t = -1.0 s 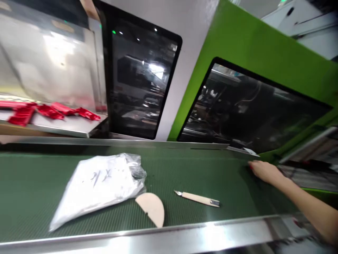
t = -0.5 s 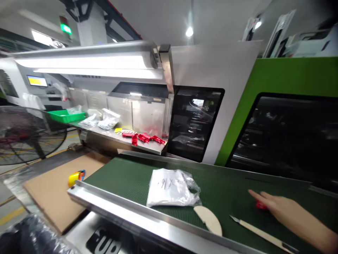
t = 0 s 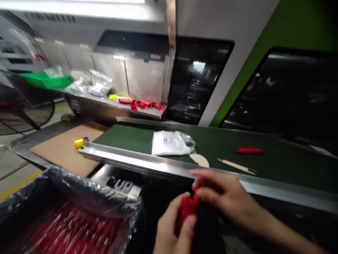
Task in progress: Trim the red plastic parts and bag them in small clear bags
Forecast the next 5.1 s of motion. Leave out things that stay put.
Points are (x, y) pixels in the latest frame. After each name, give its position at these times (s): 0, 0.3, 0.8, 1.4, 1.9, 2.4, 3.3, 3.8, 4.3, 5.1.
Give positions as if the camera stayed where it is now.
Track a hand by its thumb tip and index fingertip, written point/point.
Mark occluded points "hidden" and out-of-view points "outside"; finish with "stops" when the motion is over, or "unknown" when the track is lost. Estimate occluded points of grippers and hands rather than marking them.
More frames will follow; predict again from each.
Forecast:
red plastic part: (189, 207) (176, 235) (184, 239) (202, 228) (217, 231) (223, 229) (222, 232) (216, 235) outside outside
craft knife with cream handle: (237, 167) (237, 167) (243, 161) outside outside (263, 246) (268, 251) outside (231, 246) (234, 234)
left hand: (190, 212)/(185, 196) (170, 218)/(167, 198) (176, 214)/(175, 200) (194, 211)/(195, 206) (201, 220)/(202, 219) (208, 228)/(206, 232) (203, 230)/(200, 227) (196, 227)/(193, 221) (200, 230)/(197, 218) (209, 241)/(212, 232)
right hand: (201, 181)/(193, 173) (229, 161)/(228, 159) (241, 167)/(238, 159) outside/(224, 249) (237, 249)/(233, 231) (247, 233)/(238, 225) (248, 242)/(240, 224) outside/(235, 238) outside/(227, 233) (237, 246)/(223, 227)

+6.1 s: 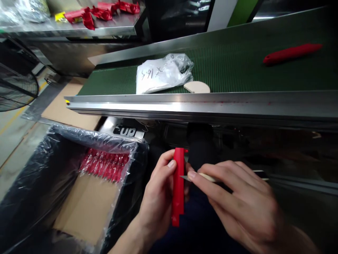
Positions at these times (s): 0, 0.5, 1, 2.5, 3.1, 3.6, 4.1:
red plastic part: (178, 186) (175, 177) (170, 175) (179, 190) (181, 199) (181, 199) (185, 198)
craft knife with cream handle: (207, 178) (202, 196) (204, 170) (220, 156) (207, 141) (224, 164) (251, 151)
left hand: (176, 159)/(181, 154) (171, 153)/(176, 147) (177, 156)/(172, 145) (194, 173)/(197, 158) (190, 178)/(200, 162) (191, 178)/(201, 164) (200, 181)/(203, 166)
right hand: (214, 189)/(192, 177) (212, 205)/(187, 197) (226, 183)/(205, 170) (221, 168)/(205, 154) (222, 159)/(209, 144) (213, 168)/(207, 150) (220, 143)/(222, 144)

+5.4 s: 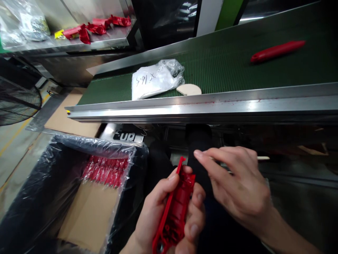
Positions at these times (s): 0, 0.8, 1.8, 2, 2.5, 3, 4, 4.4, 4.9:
red plastic part: (176, 210) (221, 60) (226, 73) stops
red plastic part: (278, 51) (278, 51) (251, 86) (198, 143) (161, 186) (160, 188) (160, 180) (158, 168) (156, 160)
craft knife with cream handle: (227, 159) hidden (257, 117) (254, 111) (168, 145) (167, 150) (174, 168) (180, 181) (189, 187)
left hand: (175, 173)/(198, 199) (223, 68)/(231, 50) (264, 80)/(261, 63) (206, 147)/(198, 112) (154, 156)/(163, 157) (153, 159)/(163, 158) (155, 152)/(163, 151) (153, 144)/(159, 142) (149, 137)/(155, 136)

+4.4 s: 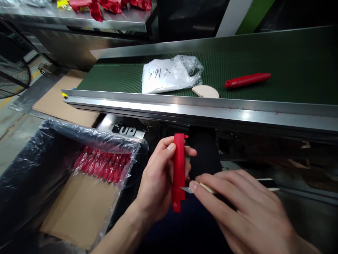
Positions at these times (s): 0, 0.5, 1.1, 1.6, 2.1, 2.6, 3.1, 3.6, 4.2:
red plastic part: (179, 171) (177, 162) (184, 185) (186, 187) (185, 194) (185, 206) (187, 207) (195, 215) (182, 226)
craft knife with cream handle: (205, 188) (217, 197) (219, 156) (230, 160) (233, 164) (226, 168) (219, 176) (232, 158) (237, 182)
left hand: (176, 145)/(183, 143) (172, 137)/(178, 136) (208, 176)/(195, 166) (211, 177)/(200, 165) (209, 180)/(201, 168) (204, 188)/(205, 178) (200, 191)/(213, 179) (203, 213)/(218, 202) (191, 191)/(230, 211)
right hand: (217, 198)/(191, 190) (236, 208)/(214, 196) (224, 172)/(213, 158) (227, 173)/(212, 160) (228, 175)/(213, 164) (236, 179)/(225, 168) (231, 191)/(219, 178) (237, 175)/(230, 163) (230, 192)/(217, 185)

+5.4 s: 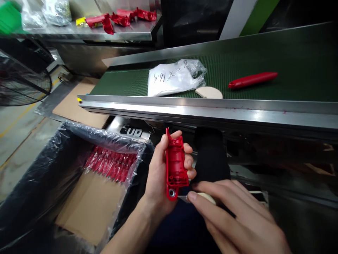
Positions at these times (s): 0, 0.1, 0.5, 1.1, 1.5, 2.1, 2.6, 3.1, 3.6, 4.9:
red plastic part: (176, 165) (176, 164) (177, 161) (161, 155) (155, 145) (160, 143) (148, 142) (147, 151) (150, 151) (184, 86)
craft knife with cream handle: (205, 198) (204, 198) (203, 193) (264, 109) (278, 93) (293, 94) stops
left hand: (166, 137)/(182, 133) (167, 136)/(182, 132) (166, 135)/(181, 131) (159, 136)/(167, 130) (144, 136)/(143, 140) (149, 139)/(157, 143) (133, 137)/(141, 138) (142, 141)/(146, 140) (145, 141)/(150, 141) (185, 91)/(185, 86)
right hand: (209, 207)/(191, 201) (208, 205)/(189, 200) (208, 198)/(188, 193) (268, 116)/(257, 101) (275, 86)/(263, 83) (176, 140)/(171, 133) (172, 145)/(164, 141) (180, 82)/(184, 79) (190, 64)/(195, 65) (191, 71)/(193, 69)

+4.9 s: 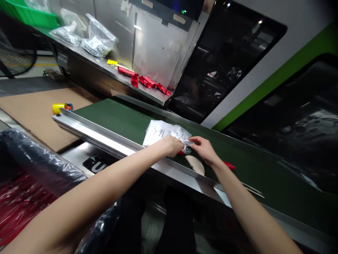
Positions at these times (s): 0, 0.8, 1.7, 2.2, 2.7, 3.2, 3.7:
red plastic part: (181, 152) (211, 186) (168, 239) (173, 250) (163, 233) (195, 223) (183, 245)
small clear plastic bag: (187, 145) (227, 204) (194, 227) (187, 241) (181, 248) (165, 252) outside
left hand: (181, 156)/(181, 152) (222, 196)/(216, 177) (189, 228)/(179, 218) (194, 250)/(182, 235) (173, 237)/(168, 219) (160, 236)/(157, 218) (160, 227)/(159, 230)
right hand: (188, 141)/(188, 140) (224, 172)/(221, 171) (205, 216)/(198, 214) (190, 248)/(189, 252) (193, 252)/(190, 252) (217, 233)/(214, 228) outside

